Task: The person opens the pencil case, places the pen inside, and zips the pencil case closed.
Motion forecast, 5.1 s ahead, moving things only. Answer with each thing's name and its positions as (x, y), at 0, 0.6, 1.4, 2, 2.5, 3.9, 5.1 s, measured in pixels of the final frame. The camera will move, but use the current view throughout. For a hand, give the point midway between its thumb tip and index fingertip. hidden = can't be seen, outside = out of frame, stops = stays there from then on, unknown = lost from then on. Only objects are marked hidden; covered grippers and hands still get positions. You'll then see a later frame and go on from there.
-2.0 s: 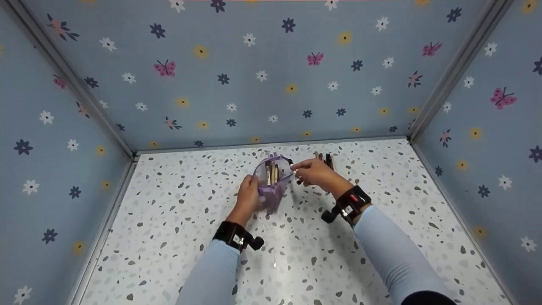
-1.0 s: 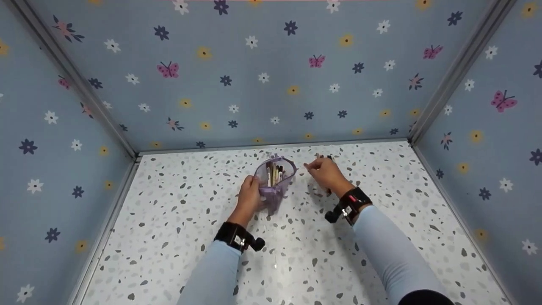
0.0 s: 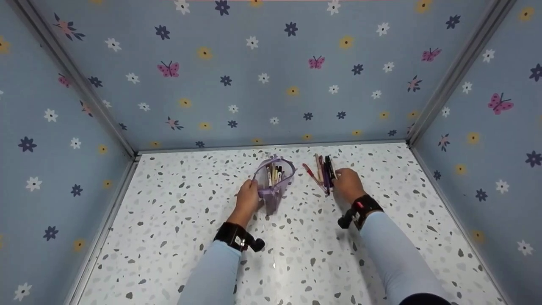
slim white pen: (335, 169) (336, 175) (338, 174) (290, 178) (282, 179) (282, 177) hidden
black pen: (332, 169) (332, 169) (332, 169) (332, 169) (332, 169) (333, 172) (288, 184)
right hand: (328, 171) (330, 176) (333, 174) (288, 170) (278, 169) (328, 174) (283, 172)

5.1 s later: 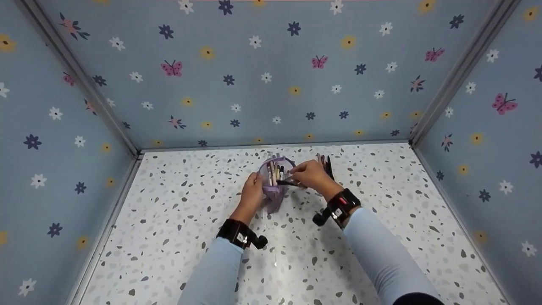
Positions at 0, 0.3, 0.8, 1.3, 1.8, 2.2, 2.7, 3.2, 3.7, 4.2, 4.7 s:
black pen: (290, 183) (288, 181) (301, 204) (305, 205) (293, 181) (276, 174) (278, 174) (278, 174) (278, 174) (278, 174) hidden
black pen: (329, 167) (329, 167) (329, 167) (329, 167) (329, 167) (329, 167) (329, 167) (329, 167) (332, 171) (323, 171) (284, 175)
right hand: (285, 171) (283, 179) (290, 189) (305, 194) (287, 171) (273, 165) (315, 165) (326, 170) (328, 174) (312, 168) (278, 171)

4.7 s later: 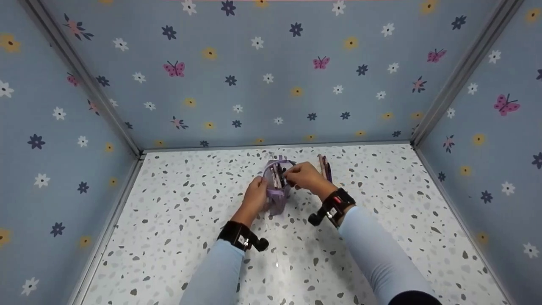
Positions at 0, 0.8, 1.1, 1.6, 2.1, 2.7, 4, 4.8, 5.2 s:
dark purple pen: (329, 173) (329, 173) (329, 173) (330, 174) (330, 173) (297, 179) (282, 177) hidden hidden
right hand: (280, 171) (315, 169) (324, 174) (325, 179) (325, 175) (289, 169) (320, 174) (323, 176) (312, 170)

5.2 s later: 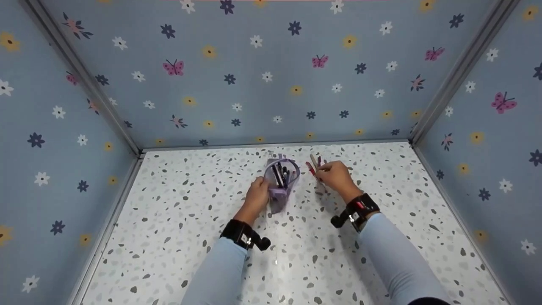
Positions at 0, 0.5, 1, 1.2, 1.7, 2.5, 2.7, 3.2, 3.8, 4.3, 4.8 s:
mauve pen: (319, 168) (284, 175) (279, 175) hidden hidden hidden hidden hidden hidden hidden hidden
red and tan pen: (314, 173) (314, 173) (314, 173) (314, 173) (316, 172) (283, 175) (278, 174) stops
beige pen: (315, 163) (315, 163) (315, 163) (315, 163) (315, 163) (315, 163) (315, 163) (315, 163) (317, 167) (310, 170) (288, 178)
right hand: (311, 168) (280, 171) (295, 168) (308, 174) (313, 183) (281, 175) (274, 175) (309, 169) (315, 174) (308, 171) (283, 175)

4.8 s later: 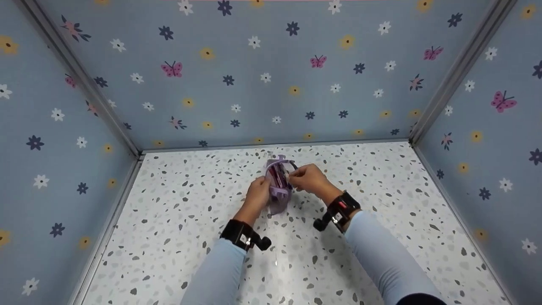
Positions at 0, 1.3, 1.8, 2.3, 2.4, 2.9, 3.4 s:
purple mesh pencil case: (279, 185) (280, 184) (280, 185) (279, 178) (279, 177) (292, 181) (299, 182)
left hand: (265, 176) (265, 176) (272, 184) (279, 188) (278, 188) (281, 204) (281, 206)
right hand: (282, 175) (283, 182) (281, 182) (279, 179) (280, 177) (294, 155) (305, 148)

